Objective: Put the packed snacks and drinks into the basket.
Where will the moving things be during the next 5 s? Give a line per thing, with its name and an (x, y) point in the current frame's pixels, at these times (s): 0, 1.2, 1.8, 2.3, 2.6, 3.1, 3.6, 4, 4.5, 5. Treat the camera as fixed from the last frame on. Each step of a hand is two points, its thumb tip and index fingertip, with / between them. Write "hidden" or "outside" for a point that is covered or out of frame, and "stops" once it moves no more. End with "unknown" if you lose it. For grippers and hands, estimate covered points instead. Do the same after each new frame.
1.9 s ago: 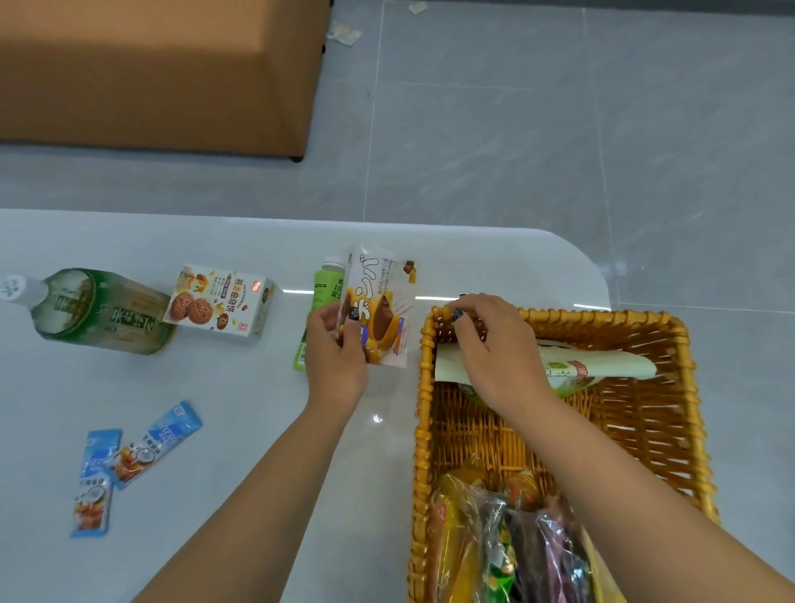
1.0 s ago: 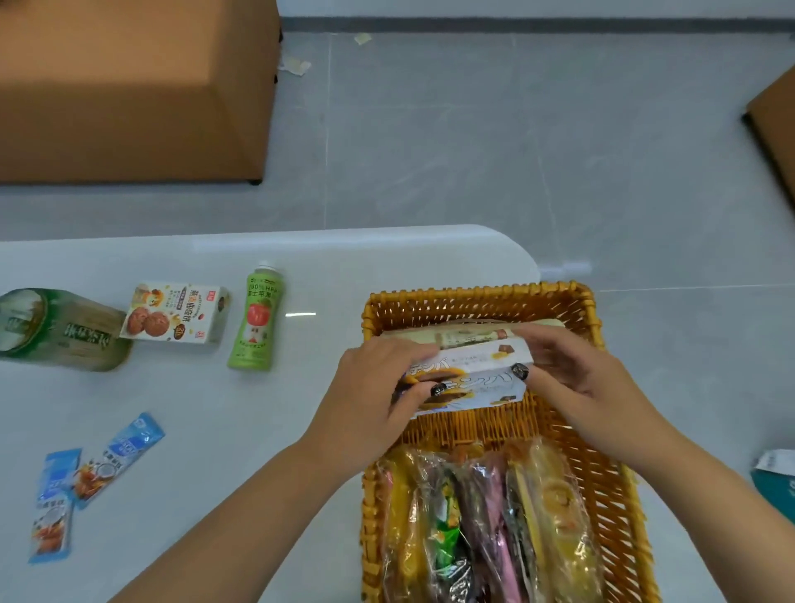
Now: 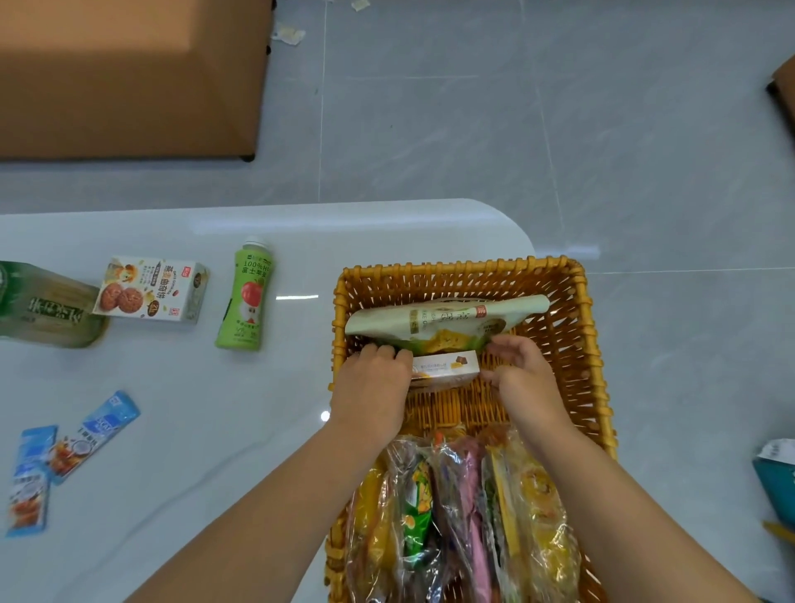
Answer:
slim white pancake snack box: (429, 368) (394, 365) stops
white oat cookie box: (150, 290) (150, 290) (156, 284) (183, 302) (204, 334) (317, 335) (456, 361) (419, 398) (416, 403) (424, 394)
left hand: (403, 370)/(407, 348) (190, 314)/(139, 288) (200, 312)/(98, 280) (210, 329)/(133, 289) (234, 362)/(159, 323) (342, 410)/(254, 300) (387, 375)/(350, 300) (375, 426)/(372, 371) (373, 443)/(376, 416) (372, 394)/(380, 373)
right hand: (488, 372)/(488, 333) (299, 317)/(278, 294) (302, 334)/(285, 320) (301, 331)/(287, 319) (272, 325)/(269, 317) (361, 354)/(370, 313) (507, 400)/(501, 347) (468, 429)/(460, 383) (460, 419)/(450, 381) (466, 409)/(474, 388)

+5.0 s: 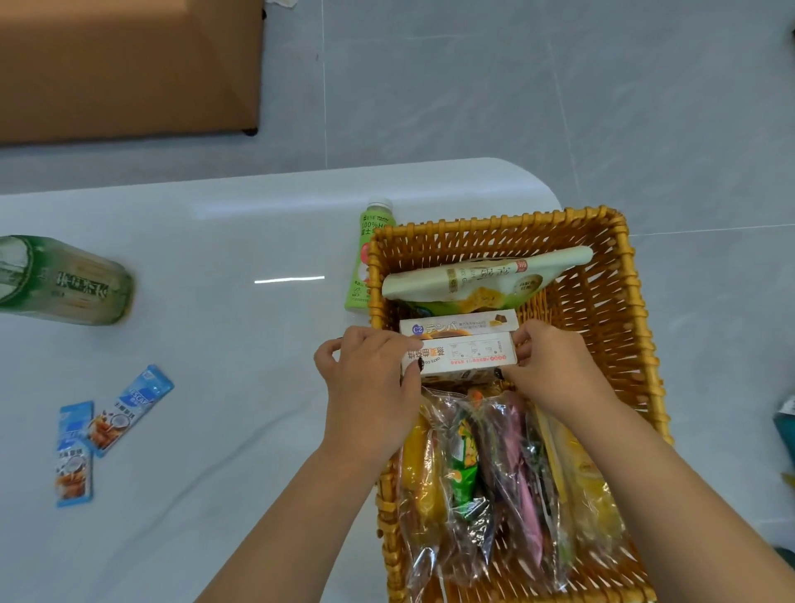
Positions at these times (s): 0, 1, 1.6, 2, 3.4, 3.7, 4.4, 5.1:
blue Nescafe coffee sachet: (128, 409) (128, 409) (117, 418) (123, 405) (230, 342) (305, 315) (547, 321) (556, 327)
blue Nescafe coffee sachet: (75, 454) (75, 454) (75, 454) (75, 454) (226, 343) (287, 320) (506, 314) hidden
left hand: (413, 353)/(419, 332) (113, 417)/(96, 393) (116, 422)/(103, 421) (110, 421)/(93, 406) (213, 345)/(198, 330) (292, 327)/(267, 312) (511, 336)/(522, 305) (525, 303)/(520, 253)
right hand: (504, 366)/(512, 346) (241, 460)/(232, 424) (154, 419)/(156, 409) (133, 402)/(141, 385) (251, 340)/(249, 326) (326, 316)/(323, 295) (533, 322)/(521, 306) (550, 334)/(556, 325)

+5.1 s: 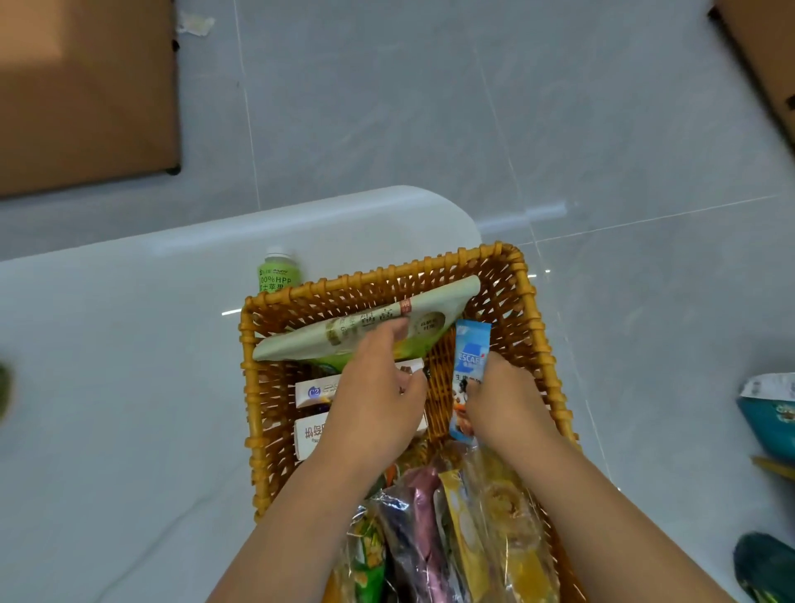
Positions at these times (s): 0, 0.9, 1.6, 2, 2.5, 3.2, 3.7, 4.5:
blue Nescafe coffee sachet: (470, 377) (455, 379) stops
small green apple juice bottle: (280, 274) (280, 274) (280, 274) (274, 304) (185, 273) (516, 359) (549, 323) (490, 287)
pale green snack pouch: (366, 326) (366, 326) (366, 326) (366, 326) (366, 326) (366, 326) (397, 339) (401, 319)
left hand: (420, 364)/(411, 306) (398, 387)/(397, 335) (262, 332)/(243, 327) (273, 331)/(258, 325) (173, 305)/(160, 276) (419, 357)/(426, 314) (435, 311)/(444, 307) (390, 308)/(402, 289)
right hand: (466, 384)/(475, 369) (469, 381)/(479, 342) (293, 330)/(280, 282) (277, 323)/(292, 293) (302, 262)/(313, 222) (598, 331)/(613, 286) (566, 311)/(630, 267) (487, 275)/(513, 232)

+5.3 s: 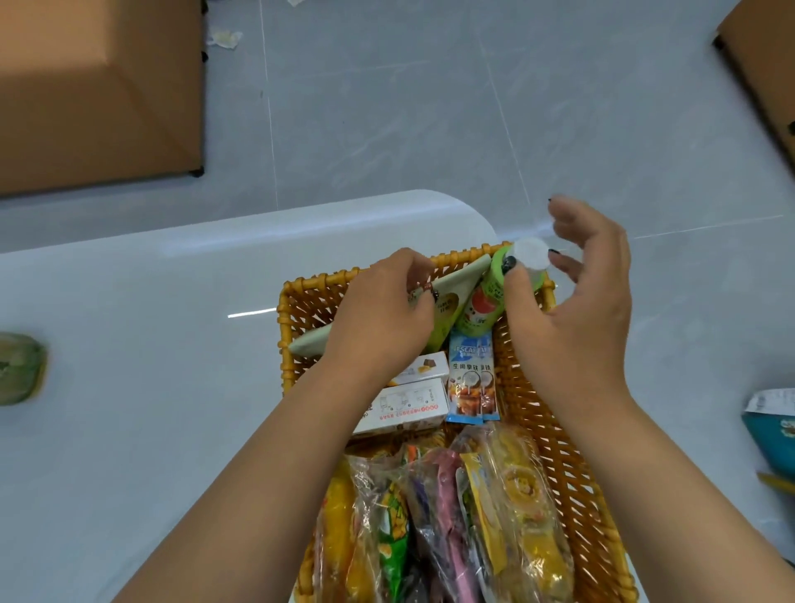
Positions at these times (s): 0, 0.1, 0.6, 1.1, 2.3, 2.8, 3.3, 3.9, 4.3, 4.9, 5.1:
small green apple juice bottle: (497, 290) (500, 284) (458, 288) stops
large green-label tea bottle: (21, 368) (21, 368) (21, 368) (21, 368) (21, 368) (21, 368) (21, 368) outside (22, 352) (181, 240) (235, 209)
wicker basket: (441, 433) (441, 433) (441, 433) (446, 449) (396, 459) (397, 465) (376, 434) stops
pale green snack pouch: (429, 305) (425, 304) (344, 325) stops
left hand: (426, 287)/(433, 260) (413, 286)/(420, 259) (207, 343)/(213, 315) (303, 371)/(279, 321) (262, 384)/(235, 337) (249, 382)/(230, 353) outside outside outside (170, 294)/(113, 220) (242, 260)/(193, 178)
right hand: (516, 264)/(551, 205) (482, 277)/(486, 226) (283, 322)/(269, 282) (546, 363)/(584, 307) (498, 394)/(523, 331) (368, 407)/(376, 351) (195, 376)/(212, 323) (214, 373)/(213, 326) (203, 376)/(204, 339) (95, 228)/(122, 185) (178, 171)/(205, 155)

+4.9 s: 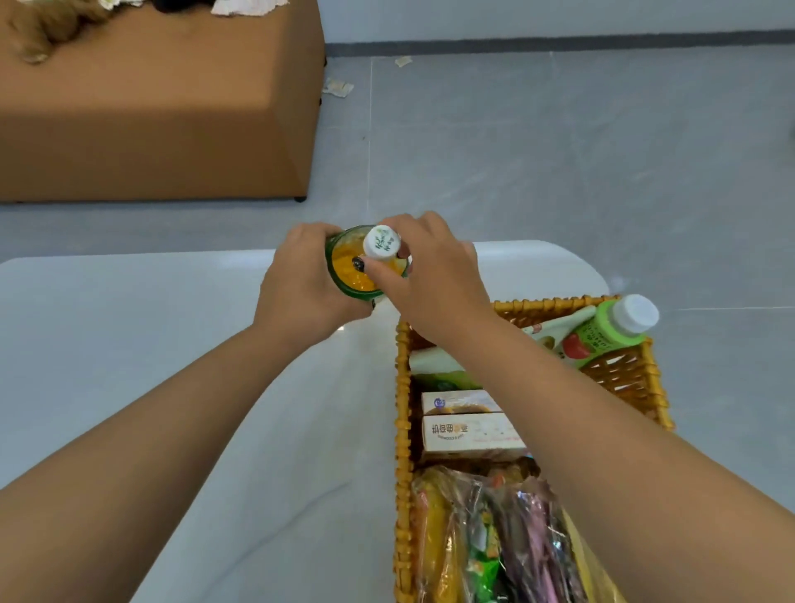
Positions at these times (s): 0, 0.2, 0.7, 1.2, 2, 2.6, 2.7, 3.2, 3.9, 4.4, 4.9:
large green-label tea bottle: (365, 262) (423, 242) (560, 254) (560, 275) (558, 277) (588, 287) stops
wicker basket: (534, 466) (534, 466) (537, 447) (539, 455) (552, 499) (549, 502) (549, 502) (549, 502) (549, 502) (538, 492) (548, 517)
left hand: (383, 308)/(348, 243) (448, 288)/(416, 218) (447, 308)/(430, 288) (439, 318)/(425, 289) (434, 454)/(422, 416) (526, 576)/(533, 522) (519, 585)/(524, 528) (546, 592)/(540, 510) outside/(527, 512) (419, 560)/(400, 519) (430, 580)/(400, 538)
right hand: (363, 251)/(378, 219) (439, 215)/(451, 204) (570, 217)/(591, 217) (573, 252)/(594, 249) (592, 257)/(598, 237) (617, 524)/(621, 473) (619, 562)/(629, 501) outside/(626, 532) outside/(625, 536) (696, 569)/(713, 520) outside/(690, 566)

